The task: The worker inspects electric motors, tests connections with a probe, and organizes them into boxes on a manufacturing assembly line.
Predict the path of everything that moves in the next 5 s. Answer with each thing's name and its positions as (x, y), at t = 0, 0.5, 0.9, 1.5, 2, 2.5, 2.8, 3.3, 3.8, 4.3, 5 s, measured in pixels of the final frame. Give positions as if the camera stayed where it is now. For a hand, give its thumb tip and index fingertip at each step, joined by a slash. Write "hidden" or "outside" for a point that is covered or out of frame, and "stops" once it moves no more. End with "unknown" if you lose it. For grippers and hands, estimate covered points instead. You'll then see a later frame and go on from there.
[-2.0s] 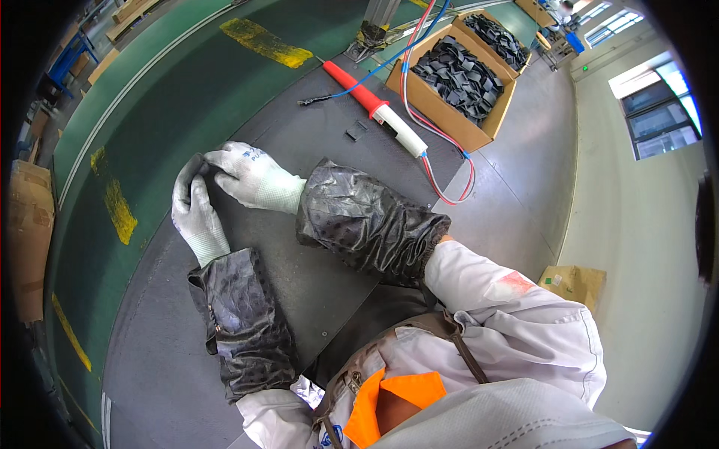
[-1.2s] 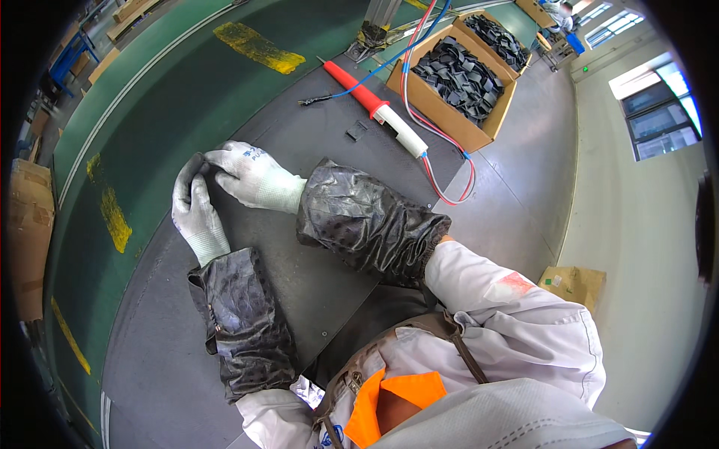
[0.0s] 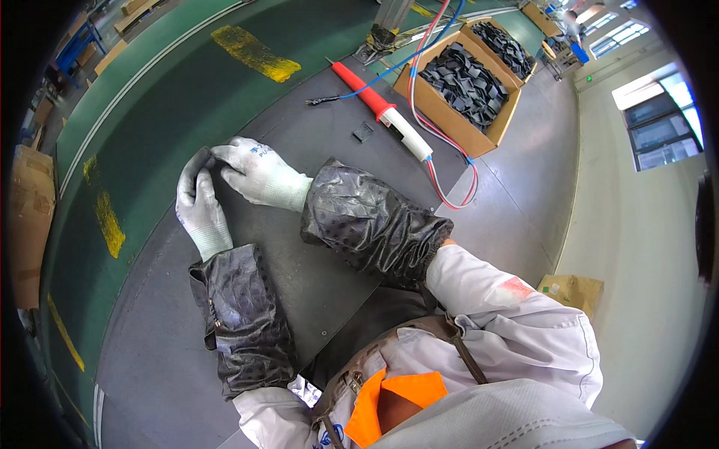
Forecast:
right hand: (224, 175)/(214, 155) (227, 174)/(216, 155) (228, 171)/(215, 150) (228, 172)/(215, 150) (228, 172)/(216, 150) (228, 172)/(216, 151) (228, 171)/(216, 149) (228, 172)/(217, 152) (233, 168)/(222, 147) (238, 167)/(225, 145) (239, 136)/(226, 124)

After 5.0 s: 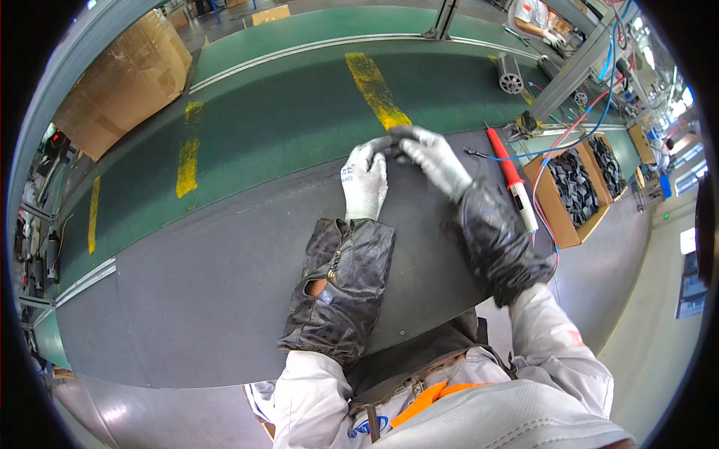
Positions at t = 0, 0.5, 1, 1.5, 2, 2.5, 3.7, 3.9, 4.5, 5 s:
gray cylindrical electric motor with wires: (509, 74) (508, 68) (497, 70) (471, 94) (491, 274) (487, 240) (437, 221) (433, 218) (448, 207) (439, 207)
small black plastic cover: (497, 190) (497, 190) (497, 190) (497, 190) (497, 190) (500, 207) (420, 196) (415, 201) (409, 206) (411, 207)
left hand: (379, 154)/(388, 141) (401, 165)/(407, 152) (389, 178)/(398, 164) (396, 151)/(393, 132) (365, 183)/(377, 182) (368, 179)/(377, 180) (387, 187)/(392, 180) (387, 188)/(391, 180) (397, 194)/(405, 189) (400, 194)/(404, 189)
right hand: (405, 143)/(397, 128) (502, 84)/(510, 75) (492, 86)/(509, 72) (468, 113)/(479, 99) (459, 298)/(446, 264) (502, 213)/(497, 200) (433, 192)/(425, 187) (427, 197)/(419, 193) (415, 200)/(403, 185) (411, 202)/(407, 210)

